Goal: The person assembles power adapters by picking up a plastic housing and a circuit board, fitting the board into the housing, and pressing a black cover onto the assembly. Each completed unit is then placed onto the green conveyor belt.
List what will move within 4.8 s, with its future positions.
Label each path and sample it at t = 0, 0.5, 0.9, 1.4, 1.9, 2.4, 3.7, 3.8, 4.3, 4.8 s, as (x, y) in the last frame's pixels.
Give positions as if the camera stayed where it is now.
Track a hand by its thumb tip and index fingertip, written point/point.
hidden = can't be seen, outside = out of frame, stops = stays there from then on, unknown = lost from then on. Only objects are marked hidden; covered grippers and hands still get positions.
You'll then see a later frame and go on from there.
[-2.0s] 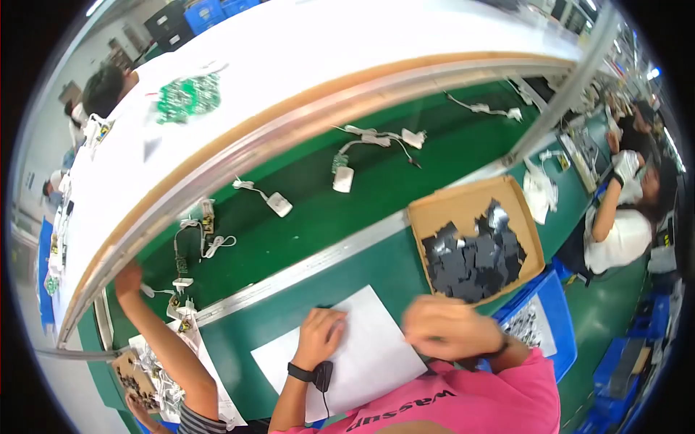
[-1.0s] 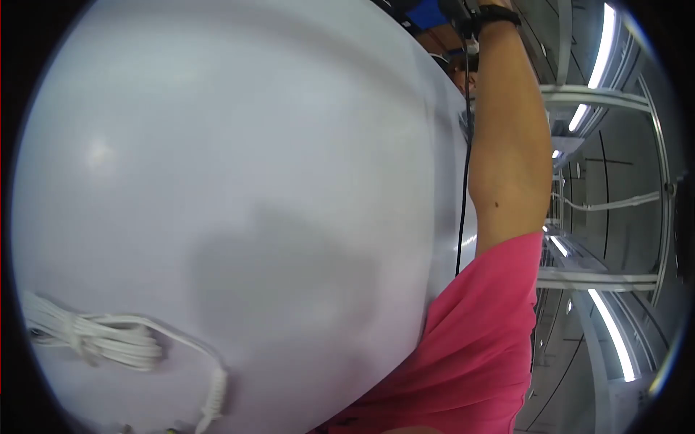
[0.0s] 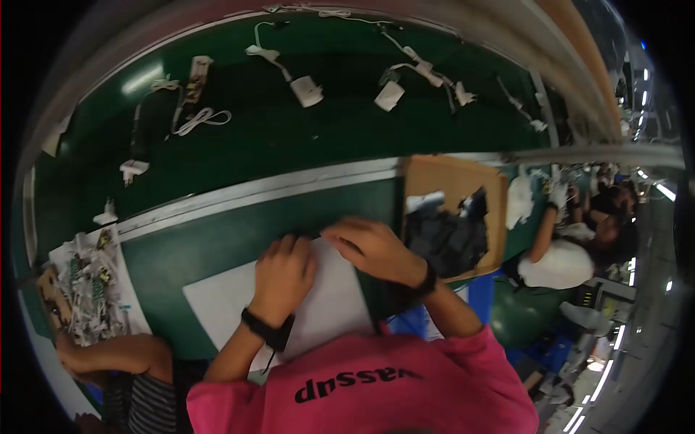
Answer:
white power adapter with circuit board and cable: (389, 93) (389, 93) (418, 97) (461, 105) (264, 242) (245, 247) (248, 318) (226, 276) (207, 241) (206, 245)
left hand: (308, 256)/(305, 248) (298, 227)/(300, 222) (292, 224)/(294, 218) (280, 226)/(283, 222) (241, 241)/(249, 215) (232, 270)/(236, 249) (195, 357)/(185, 341) (190, 309)/(183, 278) (203, 263)/(200, 238) (200, 265)/(196, 237)
right hand: (337, 244)/(329, 236) (302, 103)/(303, 77) (343, 75)/(353, 49) (478, 97)/(465, 79) (260, 258)/(234, 247) (244, 268)/(233, 229) (271, 262)/(274, 249) (268, 264)/(273, 247) (335, 252)/(342, 230) (344, 244)/(344, 229)

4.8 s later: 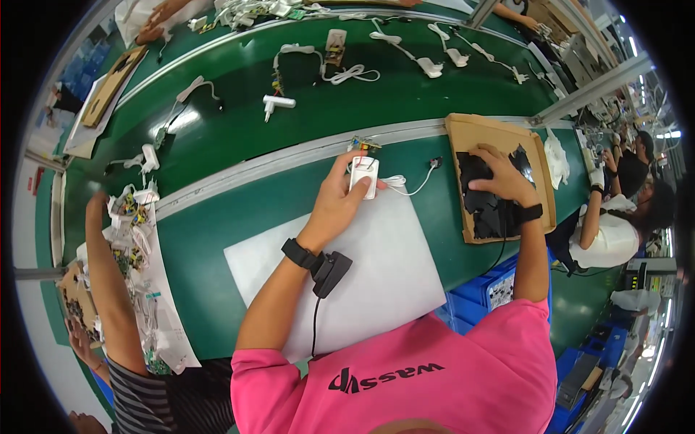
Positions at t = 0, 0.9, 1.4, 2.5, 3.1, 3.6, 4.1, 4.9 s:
white power adapter with circuit board and cable: (364, 174) (357, 176) (347, 176) (336, 177) (340, 192) (328, 183) (306, 189) (323, 182)
black insulating cover sheet: hidden (490, 139) (389, 171) (358, 169) (340, 195) hidden hidden hidden
left hand: (368, 180)/(364, 155) (361, 183)/(360, 160) (344, 170)/(352, 160) (339, 177)/(340, 160) (343, 191)/(348, 178) (327, 186)/(328, 170) (299, 166)/(306, 152) (303, 166)/(329, 155)
right hand: (476, 172)/(476, 157) (487, 140)/(484, 131) (388, 169)/(380, 149) (375, 167)/(372, 153) (364, 189)/(350, 169) (349, 206)/(337, 188) (354, 261)/(330, 245) (342, 189)/(325, 175)

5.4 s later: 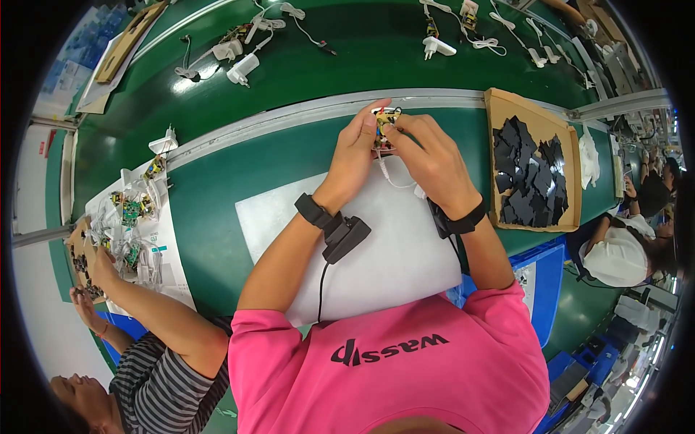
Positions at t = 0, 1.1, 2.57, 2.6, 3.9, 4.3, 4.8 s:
white power adapter with circuit board and cable: (384, 130) (369, 137) (321, 128) (321, 128) (371, 131) (543, 26) (558, 80)
left hand: (367, 111)/(390, 105) (368, 113)/(384, 110) (369, 127)/(370, 110) (368, 128)/(370, 111) (381, 118)/(383, 102) (387, 128)/(396, 118) (398, 143)/(407, 137)
right hand: (402, 146)/(390, 127) (404, 139)/(397, 130) (380, 136)/(381, 108) (378, 139)/(381, 112) (401, 134)/(391, 109) (564, 24)/(567, 11) (363, 2)/outside

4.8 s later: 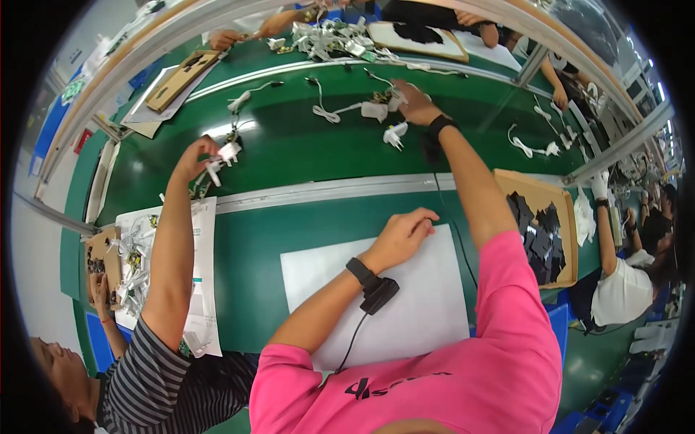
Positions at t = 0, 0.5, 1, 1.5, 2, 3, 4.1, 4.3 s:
white power adapter with circuit board and cable: (375, 110) (371, 114) (437, 53) (554, 216) (421, 213) (430, 212) (421, 211) (418, 213)
left hand: (427, 224)/(434, 219) (424, 225)/(434, 220) (424, 226)/(433, 220) (421, 222)/(428, 222) (387, 203)/(387, 192) (406, 222)/(403, 207) (416, 223)/(417, 204) (414, 222)/(416, 203)
right hand: (398, 100)/(390, 85) (381, 96)/(379, 82) (437, 62)/(440, 57) (567, 226)/(570, 206) (422, 221)/(423, 208) (458, 211)/(459, 191) (443, 214)/(440, 187) (446, 221)/(443, 193)

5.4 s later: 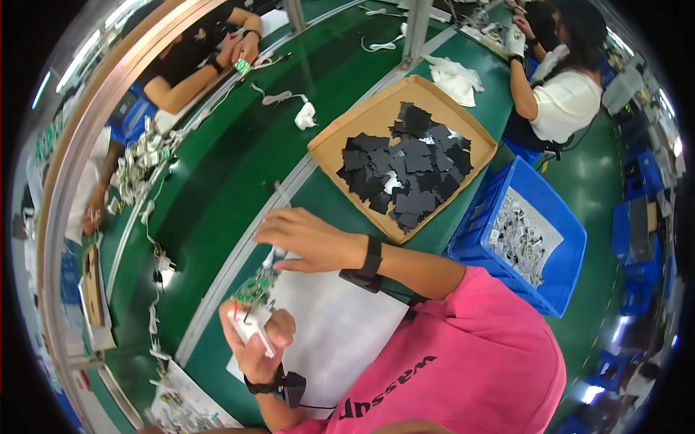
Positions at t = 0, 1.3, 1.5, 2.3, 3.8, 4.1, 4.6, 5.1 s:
white power adapter with circuit board and cable: (253, 309) (253, 278) (256, 272) (271, 273) (285, 282) (283, 287) (273, 297) (259, 302)
black insulating cover sheet: hidden hidden hidden hidden hidden hidden (358, 154) (285, 272)
left hand: (255, 341)/(241, 294) (250, 280)/(241, 264) (259, 274)/(251, 258) (277, 278)/(273, 265) (293, 276)/(295, 270) (281, 281)/(286, 275) (265, 291)/(274, 282) (252, 300)/(260, 287)
right hand: (279, 262)/(262, 245) (320, 357)/(289, 345) (325, 352)/(303, 341) (317, 257)/(284, 229) (309, 260)/(276, 262) (309, 246)/(283, 236) (357, 159)/(366, 142) (294, 260)/(283, 261)

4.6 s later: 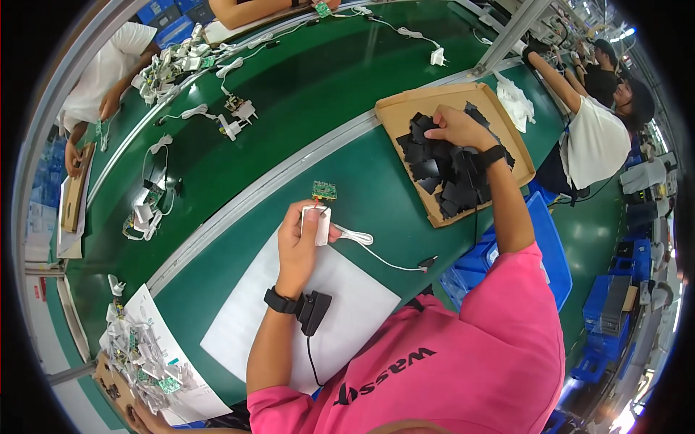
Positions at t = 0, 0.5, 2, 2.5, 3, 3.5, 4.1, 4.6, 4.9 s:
white power adapter with circuit board and cable: (317, 219) (298, 220) (286, 231) (297, 229) (297, 222) (249, 247) (259, 250) (243, 234) (257, 237)
black insulating cover sheet: (430, 127) (360, 188) (291, 241) (299, 228) hidden hidden hidden hidden hidden
left hand: (313, 208)/(323, 205) (293, 213)/(304, 205) (278, 231)/(289, 214) (296, 230)/(298, 214) (291, 228)/(289, 213) (240, 234)/(239, 221) (248, 238)/(245, 221) (248, 238)/(245, 219) (248, 230)/(243, 212)
right hand: (429, 130)/(440, 121) (378, 177)/(363, 176) (299, 232)/(289, 228) (316, 206)/(287, 196) (325, 212)/(299, 211) (283, 276)/(271, 263) (278, 257)/(261, 245) (271, 286)/(260, 277) outside

